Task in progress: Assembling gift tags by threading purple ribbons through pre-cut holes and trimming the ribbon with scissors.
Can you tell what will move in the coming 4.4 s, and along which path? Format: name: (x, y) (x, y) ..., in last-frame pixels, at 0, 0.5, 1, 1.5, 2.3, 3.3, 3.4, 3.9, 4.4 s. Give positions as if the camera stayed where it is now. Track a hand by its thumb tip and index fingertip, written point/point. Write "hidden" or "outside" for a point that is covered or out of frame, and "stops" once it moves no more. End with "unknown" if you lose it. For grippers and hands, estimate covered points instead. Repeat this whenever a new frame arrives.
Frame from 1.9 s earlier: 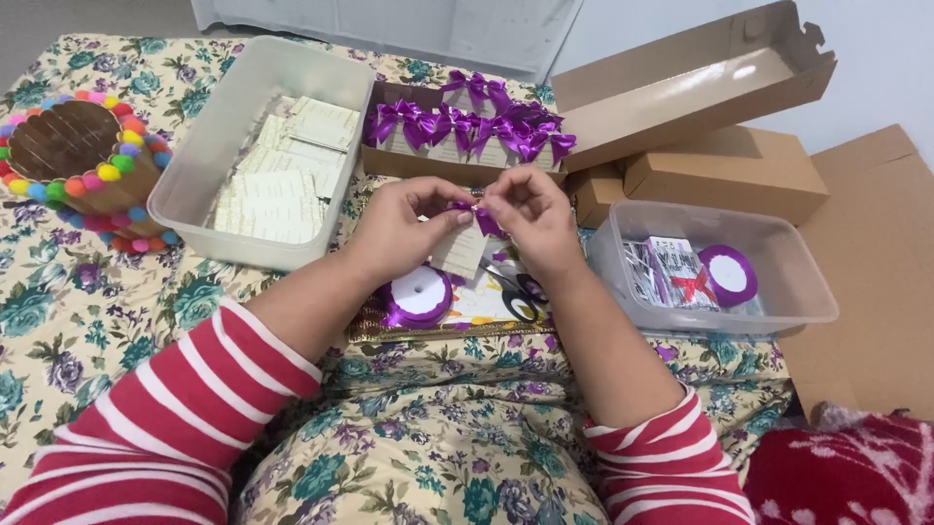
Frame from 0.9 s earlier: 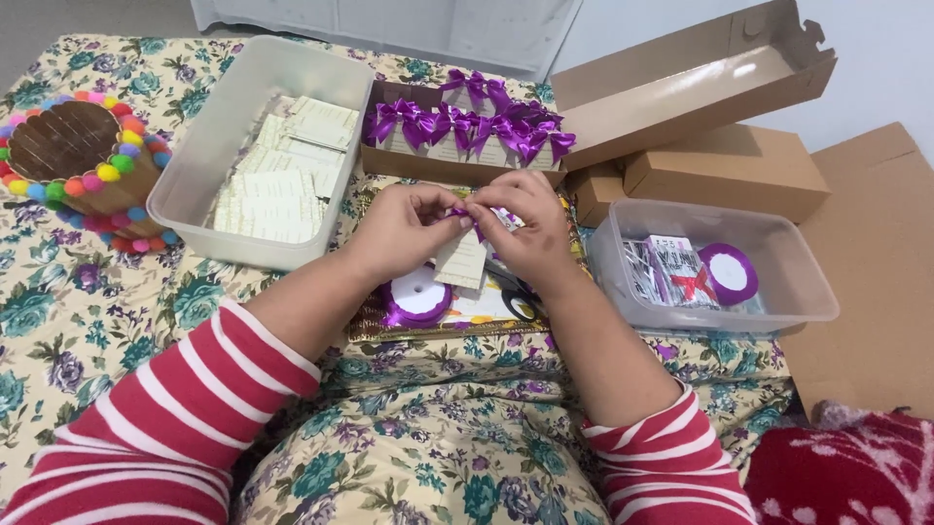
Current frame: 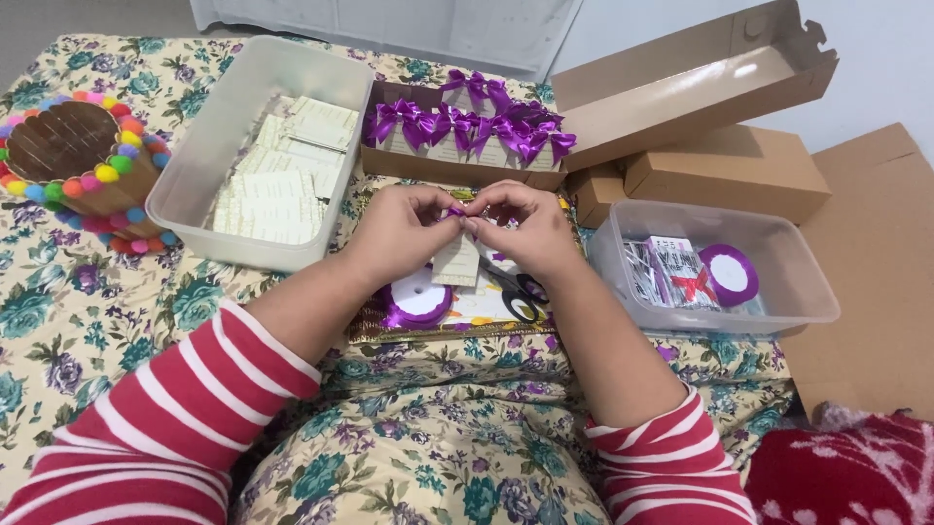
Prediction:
cream gift tag with purple bow: (457, 252) (462, 253) (456, 248) (457, 245) (454, 251) (448, 235) (448, 236) (461, 223) (465, 224)
left hand: (462, 224)/(469, 216) (455, 216)/(466, 208) (452, 207)/(463, 195) (461, 221)/(473, 168) (455, 220)/(467, 154) (462, 197)/(463, 195) (463, 200)/(464, 199) (454, 202)/(448, 168) (454, 214)/(452, 212)
right hand: (468, 225)/(471, 211) (466, 215)/(470, 208) (472, 213)/(472, 206) (472, 215)/(497, 182) (473, 218)/(488, 175) (463, 233)/(481, 165) (462, 236)/(478, 169) (483, 196)/(490, 184) (486, 197)/(501, 175)

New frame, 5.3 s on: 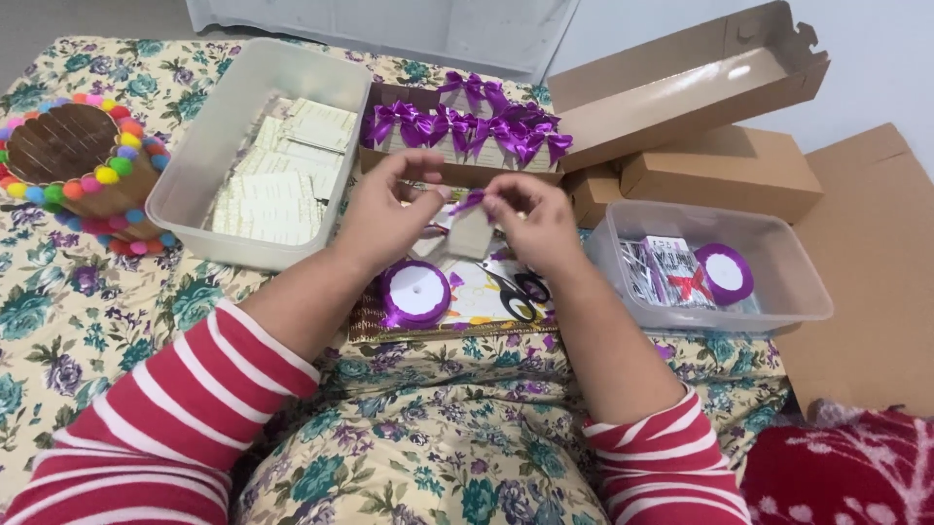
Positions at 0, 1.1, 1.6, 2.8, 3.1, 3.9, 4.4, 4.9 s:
cream gift tag with purple bow: (471, 227) (450, 70) (417, 91) (422, 97) stops
purple satin ribbon strip: (435, 230) (435, 230) (435, 230) (438, 210) (456, 190) (456, 220) (470, 207) (478, 201)
left hand: (442, 197)/(442, 162) (407, 163)/(408, 144) (402, 162)/(404, 143) (420, 170)/(441, 157) (447, 189)/(456, 200) (464, 213)/(457, 185) (464, 222)/(465, 181) (461, 233)/(466, 181)
right hand: (488, 206)/(484, 200) (484, 59)/(479, 53) (427, 76)/(427, 75) (452, 207)/(448, 202) (497, 172)/(496, 162) (462, 195)/(466, 186) (489, 169)/(489, 173) (502, 160)/(501, 163)

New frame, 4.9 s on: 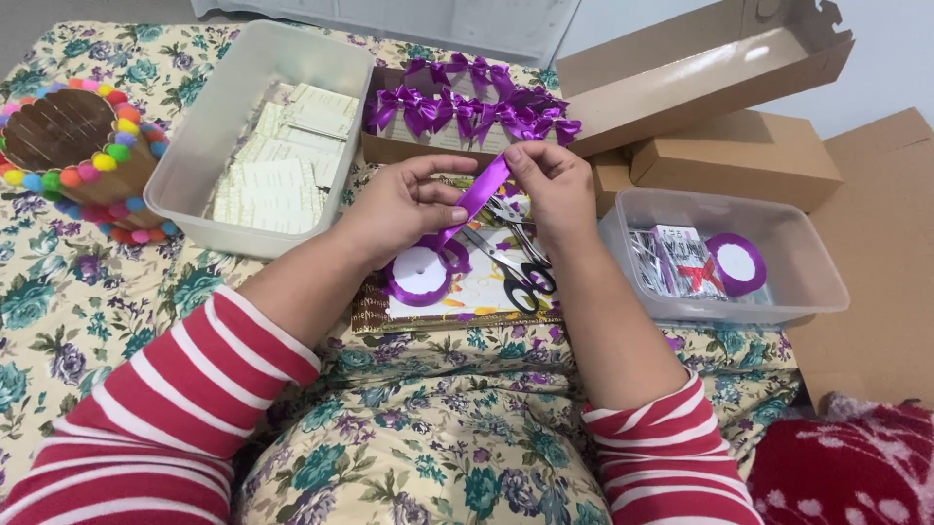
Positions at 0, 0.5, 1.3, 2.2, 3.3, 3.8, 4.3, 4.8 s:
black-handled scissors: (512, 273) (512, 273) (512, 273) (512, 273) (512, 273) (508, 268) (526, 253) (526, 288)
purple satin ribbon strip: (483, 187) (481, 200) (483, 198) (484, 198) (492, 194) (482, 167) (485, 172) (493, 175)
left hand: (465, 220)/(470, 166) (473, 212)/(471, 159) (463, 229)/(474, 162) (469, 227)/(485, 202) (469, 238)/(487, 224) (460, 225)/(476, 195) (467, 229)/(486, 197) (466, 235)/(486, 203)
right hand: (507, 144)/(506, 147) (487, 161)/(499, 154) (492, 166)/(497, 156) (494, 162)/(499, 156) (506, 153)/(508, 152) (528, 282)/(524, 267) (542, 291)/(539, 259) (525, 336)/(522, 293)

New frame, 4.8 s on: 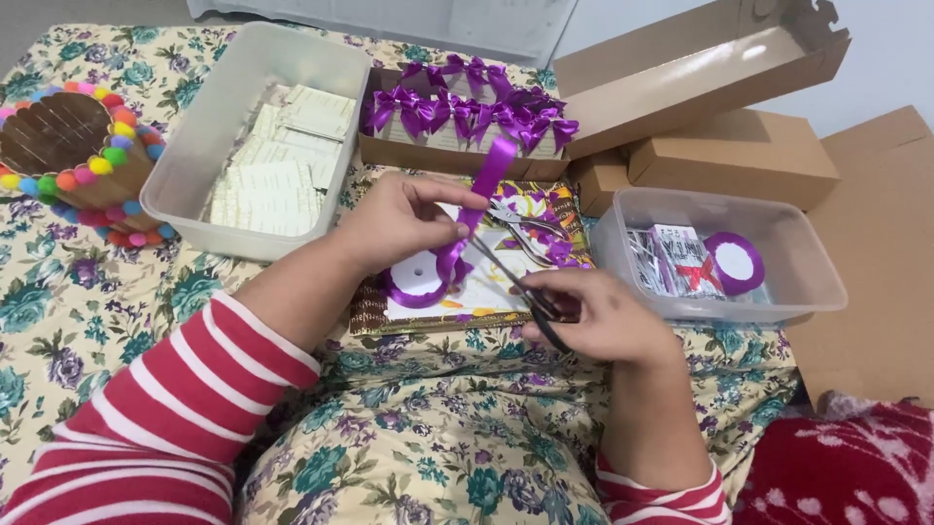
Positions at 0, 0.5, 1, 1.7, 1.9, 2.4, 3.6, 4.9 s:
black-handled scissors: (522, 289) (517, 298) (517, 300) (579, 204) (547, 190) (542, 194) (539, 208) (548, 203)
purple satin ribbon strip: (489, 176) (502, 224) (502, 224) (493, 181) (495, 181) (481, 209) (485, 245) (493, 238)
left hand: (462, 236)/(482, 204) (458, 272)/(487, 249) (449, 274)/(475, 247) (473, 238)/(505, 193) (454, 229)/(501, 193) (458, 189)/(451, 147) (488, 252)/(498, 235) (481, 234)/(483, 244)
right hand: (522, 337)/(519, 294) (516, 333)/(507, 295) (501, 337)/(486, 302) (517, 239)/(540, 207) (493, 204)/(521, 187) (499, 229)/(520, 197) (498, 255)/(510, 217) (503, 233)/(525, 212)

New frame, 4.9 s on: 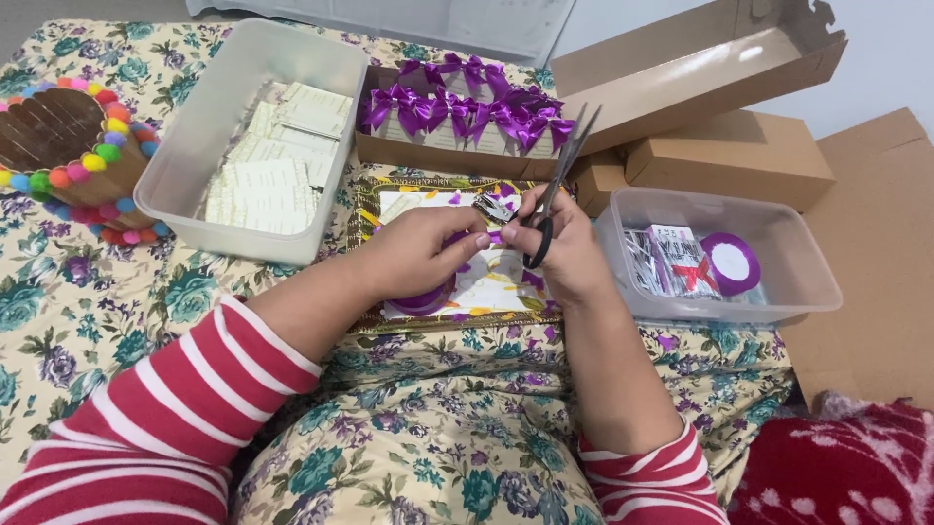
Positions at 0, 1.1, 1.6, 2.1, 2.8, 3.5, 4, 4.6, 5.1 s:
black-handled scissors: (547, 201) (552, 204) (546, 207) (536, 209) (509, 256) (507, 252) (500, 251) (515, 241) (520, 247)
purple satin ribbon strip: (492, 236) (491, 232) (489, 234) (479, 232) (449, 212) (449, 211) (448, 214) (447, 212) (462, 182)
left hand: (480, 232)/(482, 242) (479, 233)/(483, 245) (483, 238)/(482, 251) (477, 235)/(483, 242) (466, 215)/(473, 220) (466, 214)/(472, 219) (468, 216)/(470, 222) (467, 216)/(477, 219) (438, 186)/(473, 162)
right hand: (502, 231)/(524, 210) (493, 231)/(524, 210) (491, 236)/(520, 215) (489, 238)/(510, 217) (485, 293)/(489, 263) (482, 287)/(495, 268) (478, 286)/(497, 267) (481, 269)/(503, 261) (494, 290)/(523, 199)

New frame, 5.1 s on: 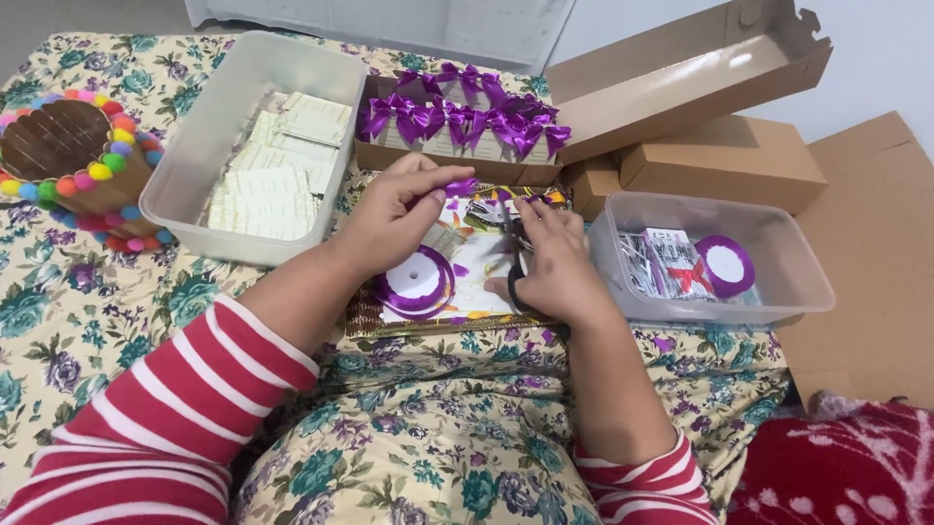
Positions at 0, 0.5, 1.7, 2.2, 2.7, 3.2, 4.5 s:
black-handled scissors: (515, 251) (501, 249) (494, 269) stops
purple satin ribbon strip: (458, 188) (462, 201) (460, 195) (468, 213) (471, 217) (469, 207) (467, 216)
left hand: (434, 193)/(469, 169) (462, 208)/(458, 189) (443, 187)/(463, 194) (458, 225)/(456, 208) (462, 220)/(464, 201) (462, 208)/(456, 195) (457, 223)/(457, 202)
right hand: (491, 294)/(518, 204) (488, 297)/(508, 279) (495, 201)/(496, 191) (469, 251)/(469, 231) (479, 218)/(485, 204) (471, 206)/(481, 196) (476, 221)/(482, 179)

